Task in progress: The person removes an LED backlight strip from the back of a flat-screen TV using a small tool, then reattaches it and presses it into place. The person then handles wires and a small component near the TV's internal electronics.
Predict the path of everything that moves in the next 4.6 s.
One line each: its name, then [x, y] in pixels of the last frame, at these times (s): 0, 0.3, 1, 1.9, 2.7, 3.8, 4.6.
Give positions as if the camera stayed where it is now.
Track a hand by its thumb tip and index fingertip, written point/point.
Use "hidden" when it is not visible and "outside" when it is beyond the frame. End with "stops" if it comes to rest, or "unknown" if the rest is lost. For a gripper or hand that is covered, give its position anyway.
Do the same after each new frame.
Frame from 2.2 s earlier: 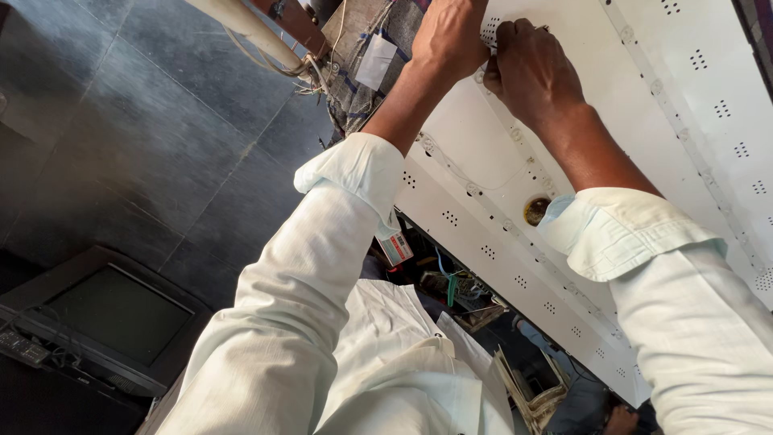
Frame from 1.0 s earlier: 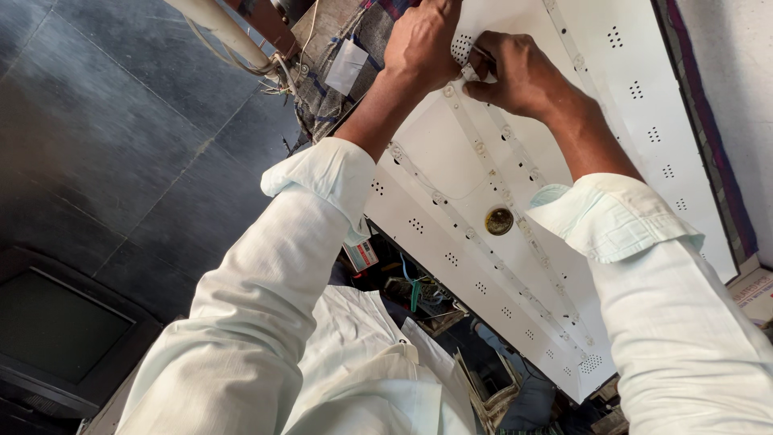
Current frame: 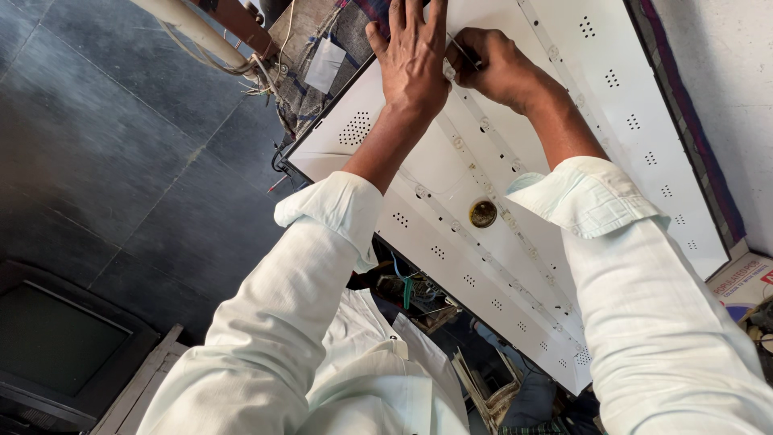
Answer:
long white LED backlight strip: [528, 179] [528, 179] [528, 179] [528, 179] [609, 166] [618, 183] [636, 172]
small metal tweezers: [467, 54] [464, 53] [464, 51] [479, 53] [482, 66] [483, 73] [489, 75]
left hand: [435, 76]/outside [434, 77]/outside [434, 76]/outside [439, 70]/[448, 15] [454, 87]/[457, 60] [447, 86]/[461, 73] [472, 81]/[465, 68]
right hand: [454, 76]/[453, 65] [455, 75]/[457, 67] [452, 75]/[456, 67] [464, 70]/[458, 54] [473, 78]/[483, 67] [479, 101]/[479, 82] [486, 97]/[489, 83]

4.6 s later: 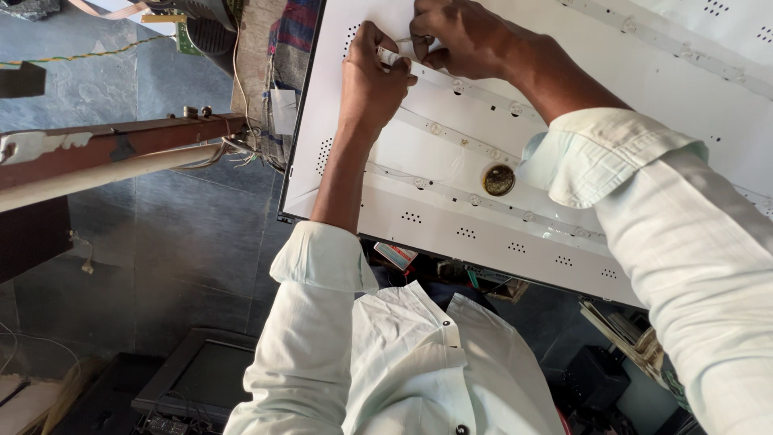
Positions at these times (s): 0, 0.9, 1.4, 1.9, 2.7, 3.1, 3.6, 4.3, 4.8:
long white LED backlight strip: [543, 116] [561, 117] [556, 117] [563, 121] [568, 126] [585, 124] [586, 122] [601, 126] [609, 132]
small metal tweezers: [418, 39] [445, 49] [441, 49] [441, 55] [442, 57] [525, 81] [531, 72] [529, 70] [524, 74]
left hand: [403, 56]/[390, 49] [422, 67]/[401, 66] [428, 80]/[409, 69] [427, 86]/[417, 74] [442, 84]/[427, 82] [502, 100]/[485, 86] [512, 101]/[499, 86] [499, 95]/[499, 91] [510, 99]/[496, 87]
right hand: [428, 60]/[422, 46] [444, 74]/[454, 57] [448, 81]/[451, 64] [452, 87]/[449, 68] [454, 79]/[450, 64] [523, 96]/[534, 85] [525, 98]/[537, 77] [527, 100]/[539, 82] [525, 107]/[531, 89]

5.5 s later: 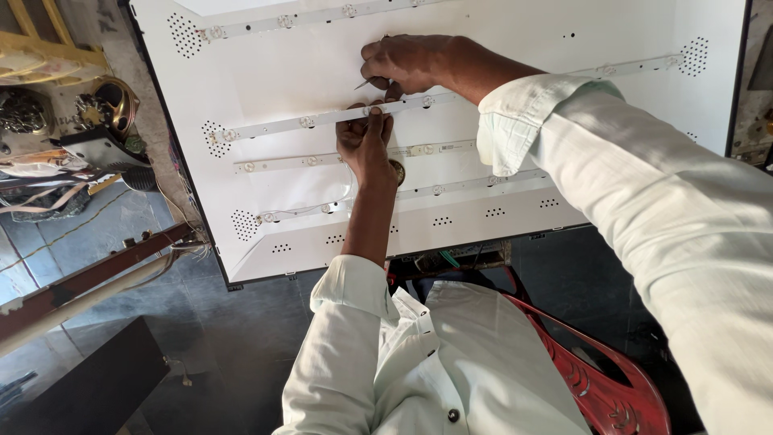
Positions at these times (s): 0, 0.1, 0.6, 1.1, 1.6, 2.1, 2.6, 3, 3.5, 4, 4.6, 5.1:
long white LED backlight strip: [449, 98] [449, 97] [449, 100] [445, 99] [445, 102] [440, 106] stops
small metal tweezers: [372, 79] [372, 78] [371, 81] [368, 81] [370, 83] [367, 89] [365, 90] [364, 91] [363, 95] [410, 78] stops
left hand: [376, 109]/[365, 107] [376, 108]/[365, 107] [375, 110]/[365, 109] [376, 109]/[368, 109] [376, 112]/[358, 105] [382, 111]/[378, 122] [382, 109]/[382, 127] [381, 112]/[381, 117] [385, 108]/[383, 114] [396, 113]/[376, 110] [391, 110]/[393, 105] [392, 112]/[397, 106]
right hand: [393, 102]/[388, 86] [391, 102]/[388, 86] [391, 102]/[389, 88] [390, 102]/[388, 88] [392, 103]/[385, 87] [390, 110]/[385, 92] [389, 110]/[385, 93] [389, 110]/[384, 95] [391, 105]/[381, 97] [411, 109]/[415, 82] [411, 101]/[417, 79] [412, 102]/[421, 83]

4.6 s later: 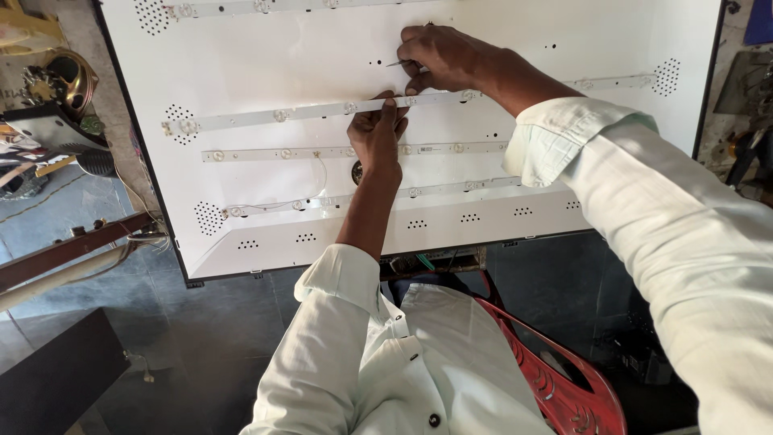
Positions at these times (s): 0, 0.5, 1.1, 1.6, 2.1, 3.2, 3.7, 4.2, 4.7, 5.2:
small metal tweezers: [405, 62] [406, 66] [405, 62] [405, 65] [402, 64] [421, 67] [421, 66] [422, 68] [430, 64] [456, 86]
left hand: [391, 100]/[393, 95] [392, 102]/[397, 96] [393, 102]/[395, 96] [396, 102]/[396, 99] [396, 100]/[394, 98] [403, 98]/[403, 94] [407, 100]/[406, 96] [403, 100]/[405, 99] [405, 90]/[406, 101] [407, 86]/[406, 96]
right hand: [412, 92]/[419, 70] [413, 93]/[423, 74] [414, 94]/[418, 63] [413, 91]/[425, 71] [410, 90]/[413, 62] [419, 96]/[433, 76] [419, 94]/[434, 74] [423, 95]/[430, 74] [429, 95]/[429, 74] [457, 96]/[450, 79]

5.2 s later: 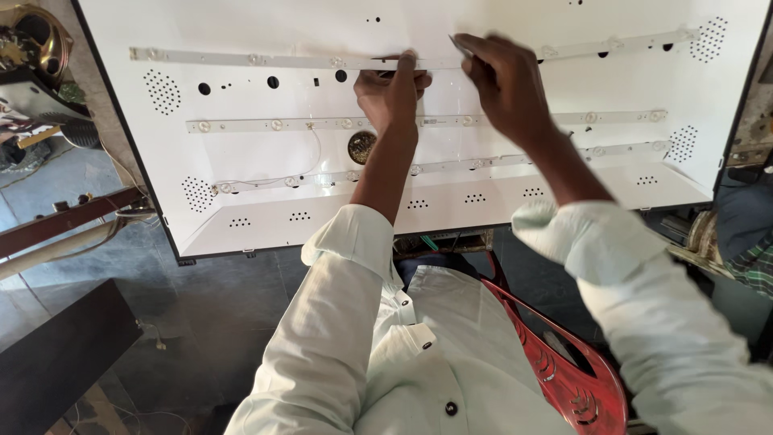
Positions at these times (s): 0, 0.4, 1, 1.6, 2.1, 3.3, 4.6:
small metal tweezers: [466, 50] [453, 91] [459, 82] [463, 84] [461, 84] [474, 107] [474, 110]
right hand: [466, 62]/[459, 41] [457, 95]/[458, 85] [458, 81]/[460, 82] [463, 82]/[463, 94] [463, 84]/[461, 89] [469, 102]/[440, 70] [467, 108]/[442, 71]

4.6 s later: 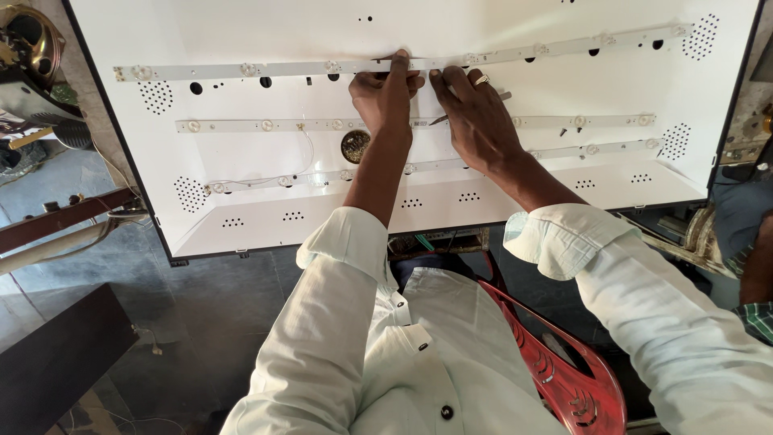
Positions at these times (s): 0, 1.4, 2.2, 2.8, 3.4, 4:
small metal tweezers: [469, 110] [440, 21] [438, 30] [438, 30] [436, 34] [481, 69]
left hand: [402, 51]/[410, 75] [411, 64]/[404, 60] [411, 65]/[405, 59] [414, 67]/[407, 60] [421, 60]/[414, 59] [415, 51]/[416, 58]
right hand: [462, 108]/[437, 73] [428, 56]/[446, 32] [426, 52]/[446, 29] [427, 51]/[447, 32] [426, 53]/[444, 33] [477, 70]/[477, 69]

